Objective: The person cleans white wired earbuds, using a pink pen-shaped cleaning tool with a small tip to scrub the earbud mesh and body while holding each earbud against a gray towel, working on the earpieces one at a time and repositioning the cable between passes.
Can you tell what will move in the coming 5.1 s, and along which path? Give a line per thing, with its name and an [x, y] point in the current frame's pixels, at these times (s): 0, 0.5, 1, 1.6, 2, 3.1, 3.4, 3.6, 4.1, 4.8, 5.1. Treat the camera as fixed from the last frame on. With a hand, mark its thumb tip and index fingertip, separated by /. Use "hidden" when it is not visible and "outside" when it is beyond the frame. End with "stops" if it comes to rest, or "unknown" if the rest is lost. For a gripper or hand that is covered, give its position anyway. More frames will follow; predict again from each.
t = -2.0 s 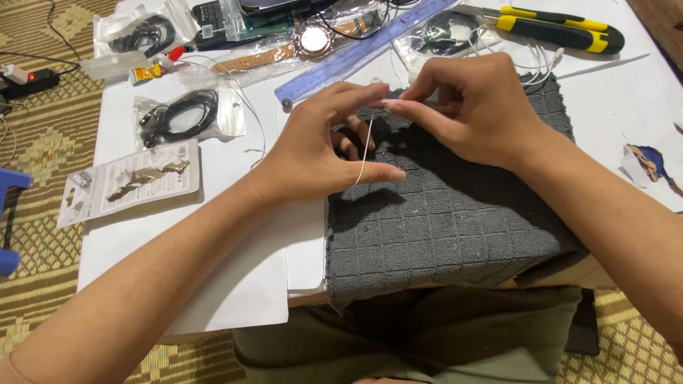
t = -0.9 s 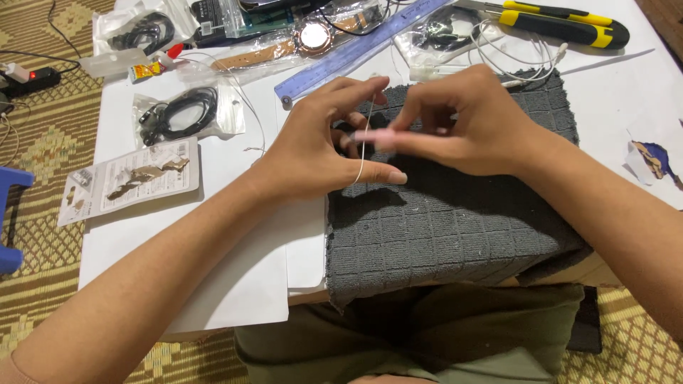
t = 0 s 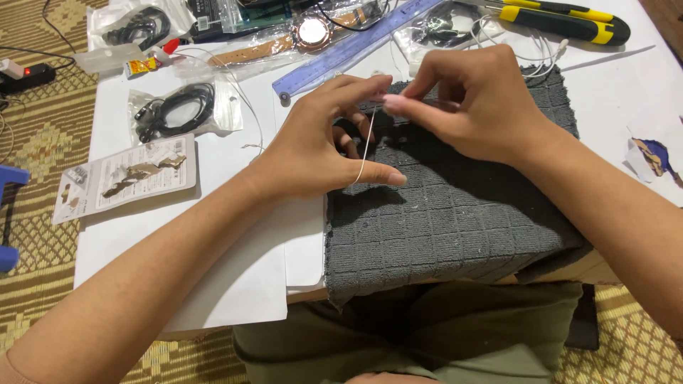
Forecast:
white wired earbuds: [366, 147] [367, 150] [366, 150] [368, 151] [399, 112] [412, 171] [409, 170] [410, 172] [406, 139] [403, 115] [409, 109]
pink pen-shaped cleaning tool: [400, 101] [384, 136] [375, 136] [387, 134] [450, 44] [439, 88] [422, 123] [421, 127] [438, 92] [460, 55] [474, 45]
left hand: [399, 185]/[395, 83] [396, 189]/[400, 85] [396, 185]/[397, 77] [391, 183]/[407, 84] [381, 216]/[409, 89] [391, 151]/[399, 142] [398, 209]/[390, 195] [390, 193]/[383, 190] [375, 135]/[372, 134] [390, 134]/[379, 156] [393, 135]/[384, 131]
right hand: [394, 106]/[414, 105] [387, 149]/[409, 150] [390, 149]/[376, 130] [390, 140]/[390, 132] [429, 39]/[441, 38] [413, 109]/[402, 101] [403, 148]/[408, 138] [409, 154]/[411, 140] [417, 124]/[447, 129] [426, 93]/[466, 95] [438, 90]/[474, 93]

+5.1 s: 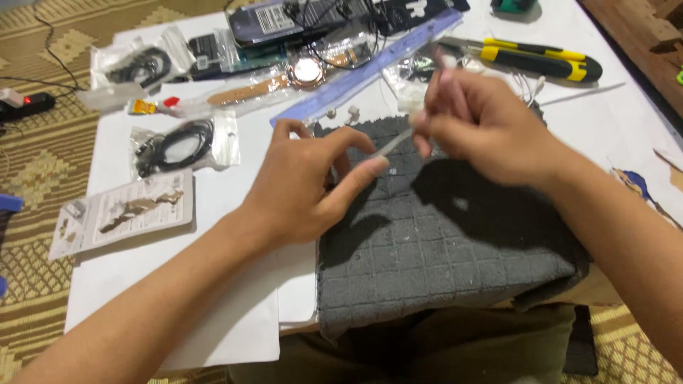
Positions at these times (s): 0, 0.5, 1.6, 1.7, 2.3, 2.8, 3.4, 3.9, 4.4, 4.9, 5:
white wired earbuds: [395, 143] [417, 140] [410, 126] [416, 122] [421, 125] [422, 124] [416, 126] stops
pink pen-shaped cleaning tool: [451, 89] [472, 113] [433, 124] [432, 123] [438, 123] [440, 125] [435, 126] [437, 124] [458, 97] [448, 122] [471, 97]
left hand: [381, 166]/[373, 162] [409, 153]/[428, 144] [402, 136]/[426, 121] [405, 136]/[429, 122] [421, 138]/[434, 129] [421, 141]/[436, 129] [415, 142]/[425, 136] [414, 144]/[431, 130] [412, 143]/[425, 121] [410, 144]/[425, 129] [407, 142]/[420, 126]
right hand: [421, 126]/[453, 130] [429, 141]/[480, 142] [434, 147]/[426, 128] [438, 147]/[426, 122] [438, 143]/[427, 126] [438, 147]/[425, 129] [432, 147]/[419, 130] [435, 145]/[423, 130] [451, 112]/[441, 106] [442, 137]/[435, 133] [461, 107]/[454, 108]

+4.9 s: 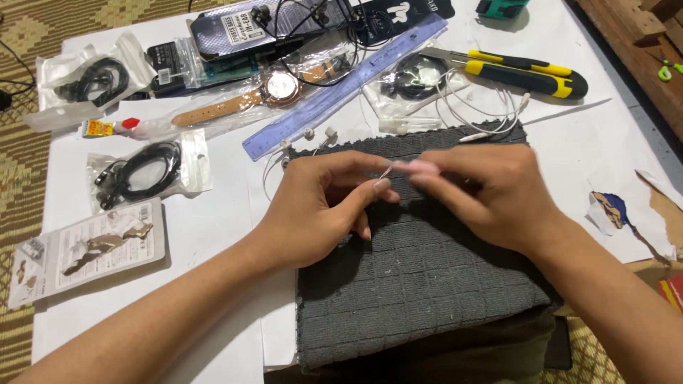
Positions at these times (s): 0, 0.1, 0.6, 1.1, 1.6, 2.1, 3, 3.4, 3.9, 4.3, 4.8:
white wired earbuds: [384, 174] [386, 168] [384, 163] [384, 166] [391, 183] [447, 72] [404, 150] [388, 146] [390, 165] [385, 167] [386, 174]
pink pen-shaped cleaning tool: [423, 167] [447, 140] hidden hidden hidden [461, 156] hidden hidden hidden hidden hidden
small clear spray bottle: [409, 126] [409, 126] [404, 122] [412, 126] [411, 151] [606, 10] [446, 99] [419, 128] [440, 130] [416, 138] [407, 139]
left hand: [382, 193]/[398, 174] [379, 190]/[393, 169] [380, 183]/[388, 139] [379, 187]/[371, 112] [379, 185]/[371, 107] [312, 117]/[321, 134] [332, 174]/[336, 166] [345, 167]/[339, 150] [357, 182]/[347, 177] [348, 167]/[355, 162] [349, 177]/[344, 169]
right hand: [417, 177]/[410, 172] [438, 144]/[430, 143] [410, 131]/[399, 104] [401, 133]/[407, 116] [390, 167]/[396, 192] [577, 14]/[572, 37] [442, 102]/[475, 146] [421, 121]/[428, 159] [438, 107]/[438, 160] [413, 128]/[406, 141] [411, 141]/[410, 148]

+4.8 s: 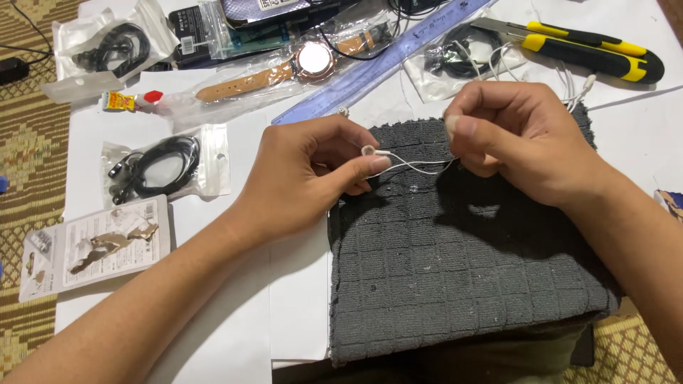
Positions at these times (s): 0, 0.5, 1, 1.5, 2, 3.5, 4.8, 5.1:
white wired earbuds: [425, 166] [422, 163] [426, 164] [424, 166] [434, 164] [428, 167] [449, 161] [457, 156]
small clear spray bottle: [454, 128] [447, 124] [463, 115] [441, 142] [456, 117] [468, 152] [484, 115] [486, 114]
left hand: [383, 169]/[377, 158] [382, 170]/[374, 158] [381, 174]/[374, 165] [386, 178]/[375, 168] [386, 175]/[376, 167] [374, 175]/[387, 157] [384, 182]/[383, 169] [386, 182]/[382, 167]
right hand: [457, 130]/[453, 137] [452, 128]/[456, 130] [469, 115]/[462, 114] [441, 150]/[447, 144] [458, 125]/[446, 136] [454, 147]/[459, 130] [486, 119]/[499, 100] [492, 118]/[486, 103]

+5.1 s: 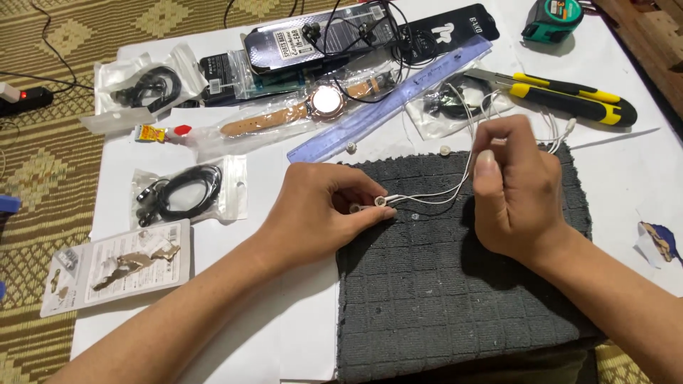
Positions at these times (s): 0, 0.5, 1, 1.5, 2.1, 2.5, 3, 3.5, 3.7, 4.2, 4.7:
white wired earbuds: [454, 190] [453, 191] [451, 193] [453, 193] [453, 192] [452, 192] [450, 192] [443, 198] [456, 186] [454, 181] [420, 195]
pink pen-shaped cleaning tool: hidden hidden hidden hidden hidden hidden hidden hidden hidden [518, 142] [441, 177]
small clear spray bottle: [477, 155] [480, 154] [482, 152] [483, 155] [480, 155] [477, 154] [481, 171] [462, 152] [421, 165] stops
right hand: [484, 157]/[478, 144] [484, 160]/[499, 140] [488, 151]/[503, 138] [485, 155]/[506, 141] [485, 157]/[505, 143] [482, 153]/[498, 133] [476, 164]/[487, 141] [443, 152]/[459, 138] [472, 136]/[492, 123] [523, 151]/[536, 156] [440, 184]/[438, 174]

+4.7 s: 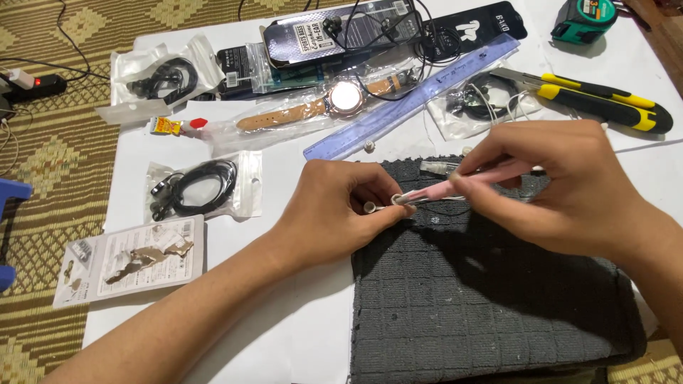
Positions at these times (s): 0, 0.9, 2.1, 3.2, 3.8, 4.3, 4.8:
white wired earbuds: [446, 198] [448, 196] [457, 201] [457, 200] [460, 203] [461, 203] [464, 213]
left hand: [404, 212]/[402, 206] [407, 204]/[405, 190] [409, 211]/[399, 202] [408, 207]/[406, 197] [411, 205]/[402, 197] [408, 208]/[404, 196] [416, 207]/[400, 206]
right hand: [469, 189]/[466, 178] [465, 185]/[464, 170] [460, 181]/[459, 182] [461, 182]/[463, 175] [458, 185]/[463, 164] stops

